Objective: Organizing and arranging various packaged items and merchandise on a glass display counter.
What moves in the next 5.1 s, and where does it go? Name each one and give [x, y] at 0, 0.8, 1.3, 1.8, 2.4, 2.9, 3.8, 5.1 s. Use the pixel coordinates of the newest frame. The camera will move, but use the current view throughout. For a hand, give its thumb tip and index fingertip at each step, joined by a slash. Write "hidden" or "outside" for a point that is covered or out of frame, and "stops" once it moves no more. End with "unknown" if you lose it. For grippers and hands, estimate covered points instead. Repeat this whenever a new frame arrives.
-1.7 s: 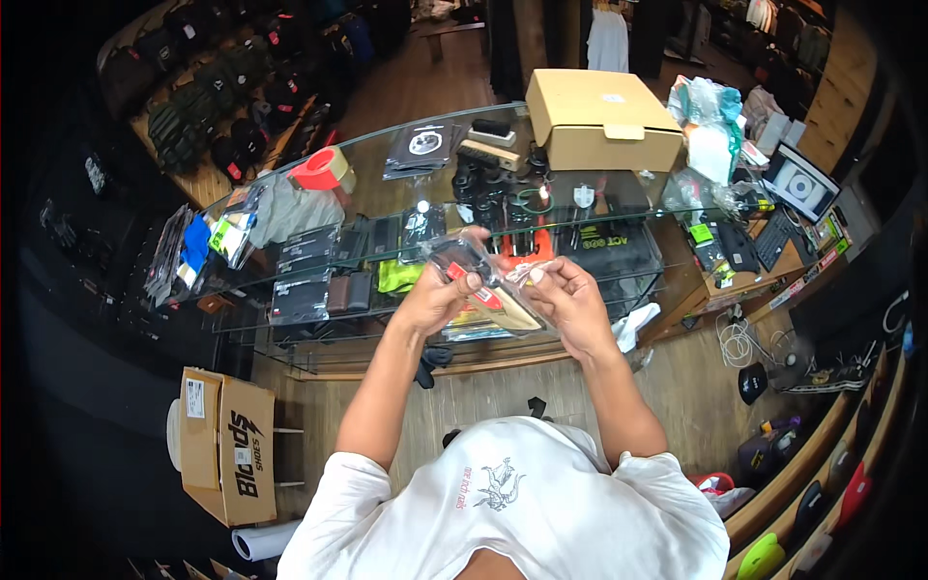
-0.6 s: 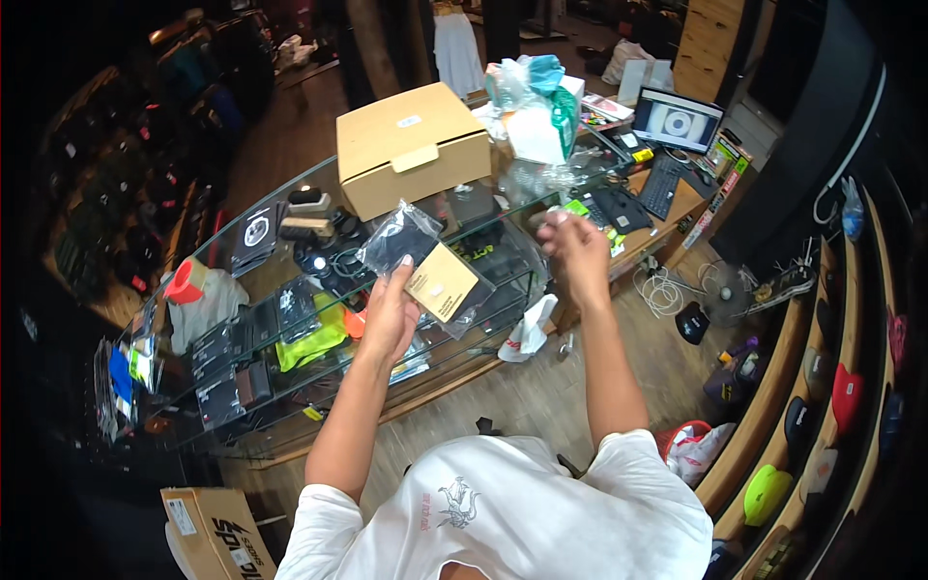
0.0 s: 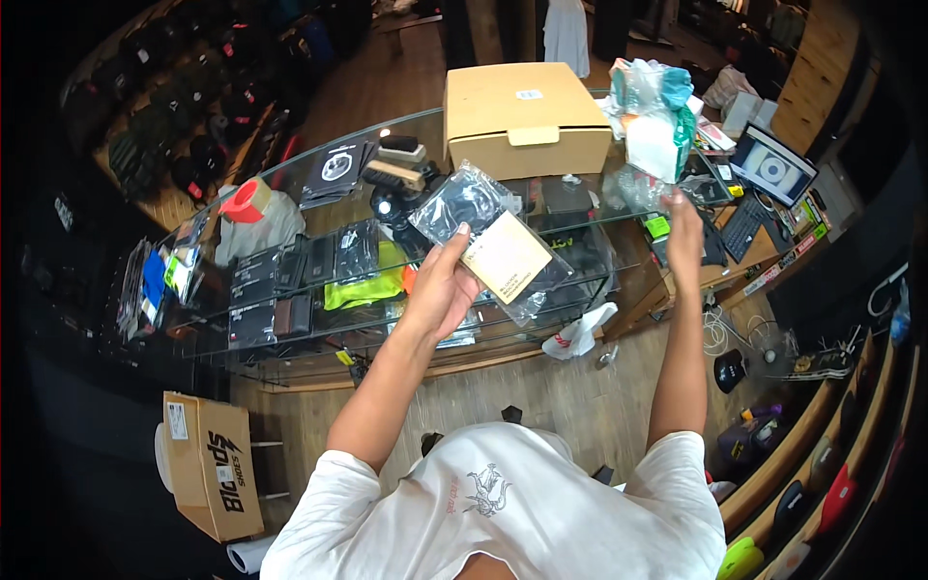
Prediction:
black socks pack with tan label: [492, 242] [204, 320] [233, 322] [465, 335] [552, 303] [559, 288] [269, 320] [139, 319]
left hand: [463, 227]/[489, 227] [324, 278]/[329, 259] [351, 270]/[367, 252] [491, 277]/[455, 223] [529, 256]/[459, 199] [511, 250]/[449, 197] [341, 291]/[341, 269] [188, 300]/[186, 286]
right hand: [666, 207]/[670, 195] [359, 298]/[358, 289] [404, 325]/[407, 318] [550, 280]/[546, 275] [560, 324]/[557, 312] [670, 215]/[685, 209] [497, 277]/[505, 243] [234, 305]/[237, 288]

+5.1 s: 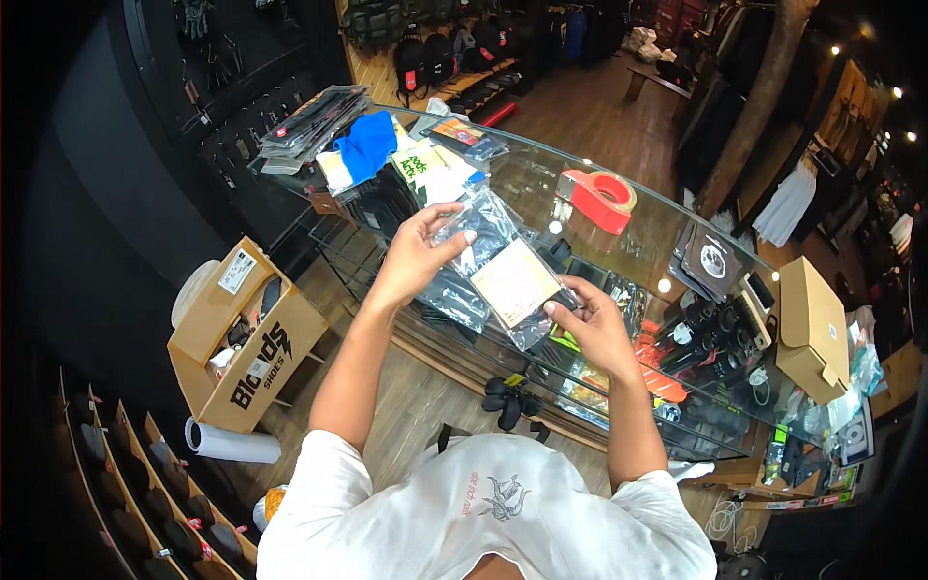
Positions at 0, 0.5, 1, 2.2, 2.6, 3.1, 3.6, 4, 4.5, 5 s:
black socks pack with tan label: [502, 268] [513, 230] [489, 203] [489, 203] [489, 203] [489, 203] [489, 203] [489, 203] [502, 222] [519, 232]
red tape dispenser: [600, 199] [600, 199] [606, 198] [566, 247] [597, 198] [612, 199] stops
strip of clear tape: hidden hidden hidden [521, 209] [518, 208] [515, 207] [534, 219] [552, 221] [537, 226] [539, 231]
left hand: [473, 240]/[469, 215] [489, 250]/[488, 220] [515, 269]/[523, 240] [499, 190]/[508, 191] [513, 242]/[528, 235] [505, 199]/[516, 201] [520, 214]/[531, 205] [500, 214]/[510, 191] [504, 246]/[519, 228] [501, 256]/[525, 247]
right hand: [549, 307]/[551, 283] [589, 267]/[604, 249] [595, 218]/[616, 205] [555, 278]/[588, 244] [589, 209]/[611, 211] [600, 214]/[621, 205] [538, 224]/[537, 220] [570, 221]/[567, 224] [549, 235]/[553, 236] [544, 238]/[551, 235]

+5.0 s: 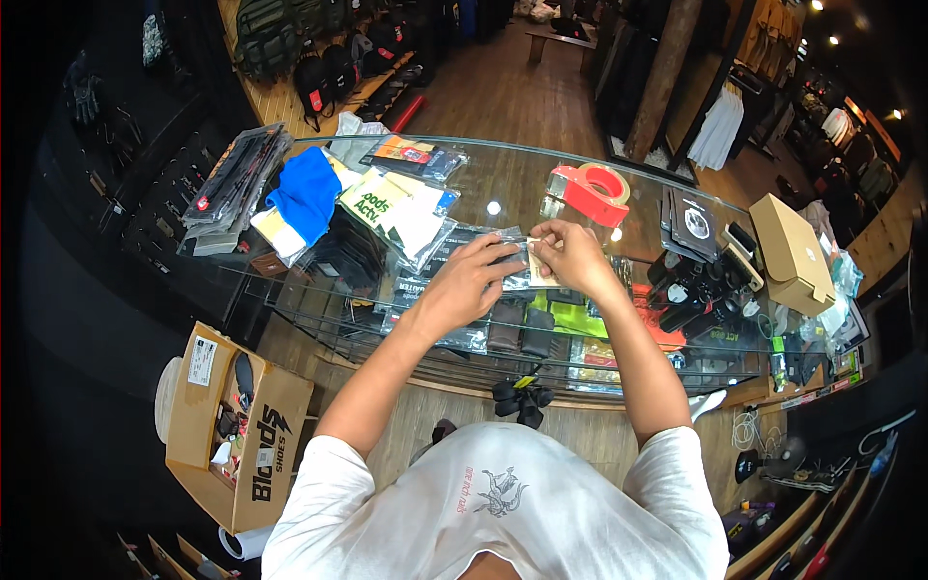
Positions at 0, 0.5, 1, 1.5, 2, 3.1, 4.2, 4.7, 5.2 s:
black socks pack with tan label: [532, 262] [537, 261] [525, 310] [516, 268] [528, 265] [563, 271] [656, 281] [618, 278] [568, 246]
socks pack with neon green label: [394, 212] [394, 212] [394, 212] [394, 212] [393, 215] [474, 250] [468, 233] [462, 246] [411, 286]
left hand: [497, 280]/[520, 263] [500, 290]/[520, 269] [473, 322]/[483, 280] [502, 296]/[499, 253] [360, 229]/[399, 192] [458, 270]/[463, 237] [408, 261]/[430, 226] [422, 279]/[445, 236] [408, 304]/[432, 271]
right hand: [533, 246]/[537, 239] [526, 301]/[539, 256] [585, 319]/[582, 286] [514, 306]/[533, 257] [556, 296]/[569, 259] [534, 335]/[554, 274] [681, 308]/[686, 281] [643, 310]/[652, 279] [584, 282]/[601, 256]

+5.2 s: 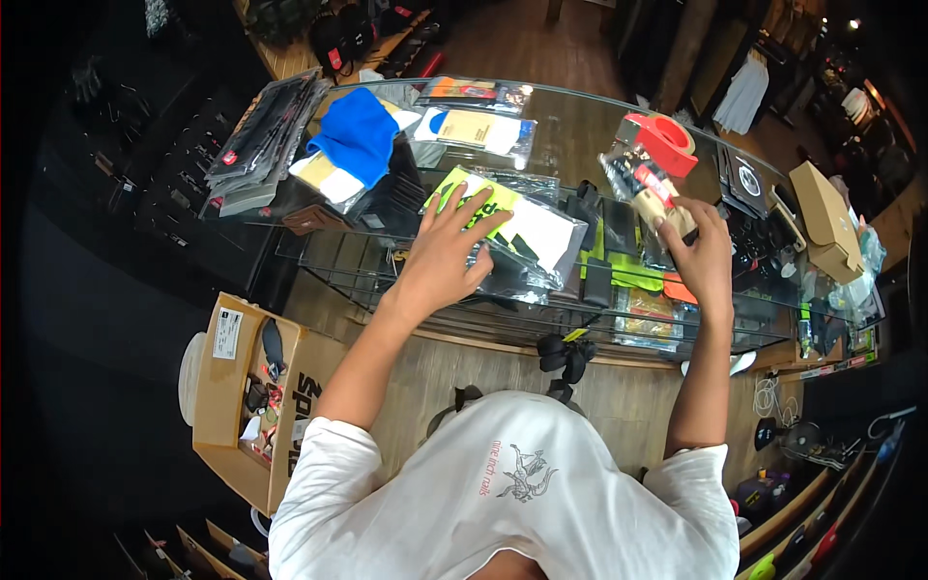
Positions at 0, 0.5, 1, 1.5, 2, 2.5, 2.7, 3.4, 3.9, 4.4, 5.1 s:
black socks pack with tan label: [645, 191] [614, 186] [614, 186] [614, 186] [614, 186] hidden hidden hidden hidden hidden hidden
socks pack with neon green label: [505, 225] [532, 252] [542, 216] [532, 201] [619, 135] [621, 185] [617, 187] [599, 181] stops
white and blue socks pack: [473, 132] [473, 132] [473, 132] [473, 132] [473, 132] [473, 132] [473, 132] [485, 160] [460, 186] [457, 174] [467, 194]
left hand: [483, 249]/[511, 213] [513, 259]/[538, 231] [501, 202]/[471, 134] [487, 185]/[481, 157] [493, 167]/[481, 125] [573, 209]/[578, 171] [590, 221]/[594, 178] [452, 178]/[472, 154] [415, 188]/[431, 149] [390, 176]/[410, 147] [428, 231]/[440, 208]
right hand: [661, 228]/[675, 204] [562, 242]/[567, 221] [609, 213]/[571, 219] [586, 229]/[588, 201] [665, 213]/[665, 182] [655, 241]/[648, 212] [636, 216]/[651, 192] [634, 210]/[652, 178] [518, 199]/[523, 195] [539, 208]/[530, 191] [501, 225]/[522, 186]

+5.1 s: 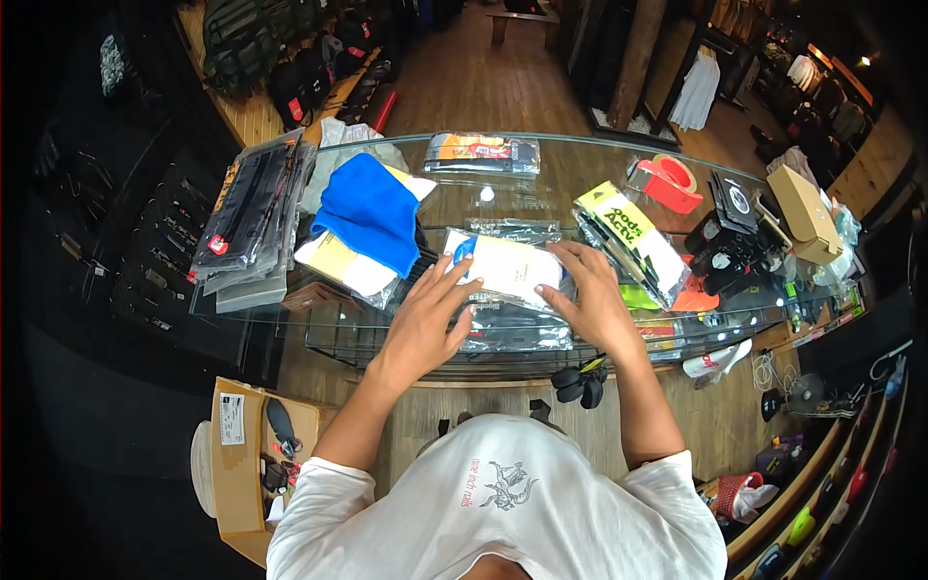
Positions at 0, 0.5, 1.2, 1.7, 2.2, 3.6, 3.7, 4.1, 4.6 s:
socks pack with neon green label: [631, 241] [607, 236] [581, 231] [575, 229] [587, 224] [569, 400] [561, 412] [529, 431] hidden
white and blue socks pack: [505, 270] [608, 233] [620, 243] [617, 247] [624, 236] [599, 414] [590, 424] [556, 446] [472, 435]
black socks pack with orange label: [483, 154] [483, 154] [483, 154] [497, 166] [507, 176] hidden hidden hidden hidden
left hand: [469, 312]/[478, 287] [517, 285]/[528, 255] [578, 245]/[576, 228] [471, 187]/[491, 157] [469, 163]/[479, 163] [575, 419]/[558, 397] [572, 421]/[547, 401] [549, 432]/[531, 413] [463, 436]/[463, 422]
right hand: [541, 294]/[553, 251] [630, 264]/[640, 237] [624, 247]/[619, 232] [623, 254]/[616, 232] [623, 243]/[622, 222] [596, 425]/[587, 406] [587, 436]/[586, 410] [550, 462]/[560, 429] [466, 445]/[475, 420]

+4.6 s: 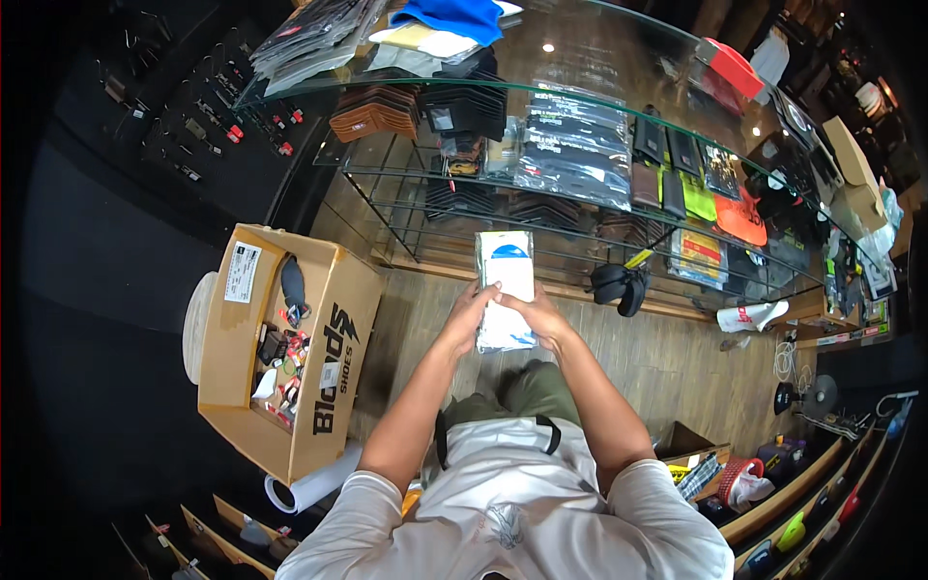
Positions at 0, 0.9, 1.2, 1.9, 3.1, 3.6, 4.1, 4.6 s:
white and blue socks pack: [506, 290] [509, 172] [503, 156] [516, 145] hidden hidden hidden hidden
loose blue socks: [450, 13] [450, 13] [450, 13] [450, 13] [450, 13] [445, 19] [605, 35] [622, 26]
left hand: [498, 285]/[498, 278] [491, 172]/[494, 168] [493, 177]/[488, 166] [491, 155]/[488, 161] [389, 143]/[395, 134] [483, 89]/[465, 57] [455, 76]/[440, 49] [456, 74]/[439, 47]
right hand: [498, 297]/[511, 281] [515, 182]/[516, 180] [519, 172]/[518, 171] [535, 161]/[530, 155] [464, 119]/[460, 122] [460, 15]/[453, 4] [559, 12]/[567, 5] [504, 41]/[507, 6]

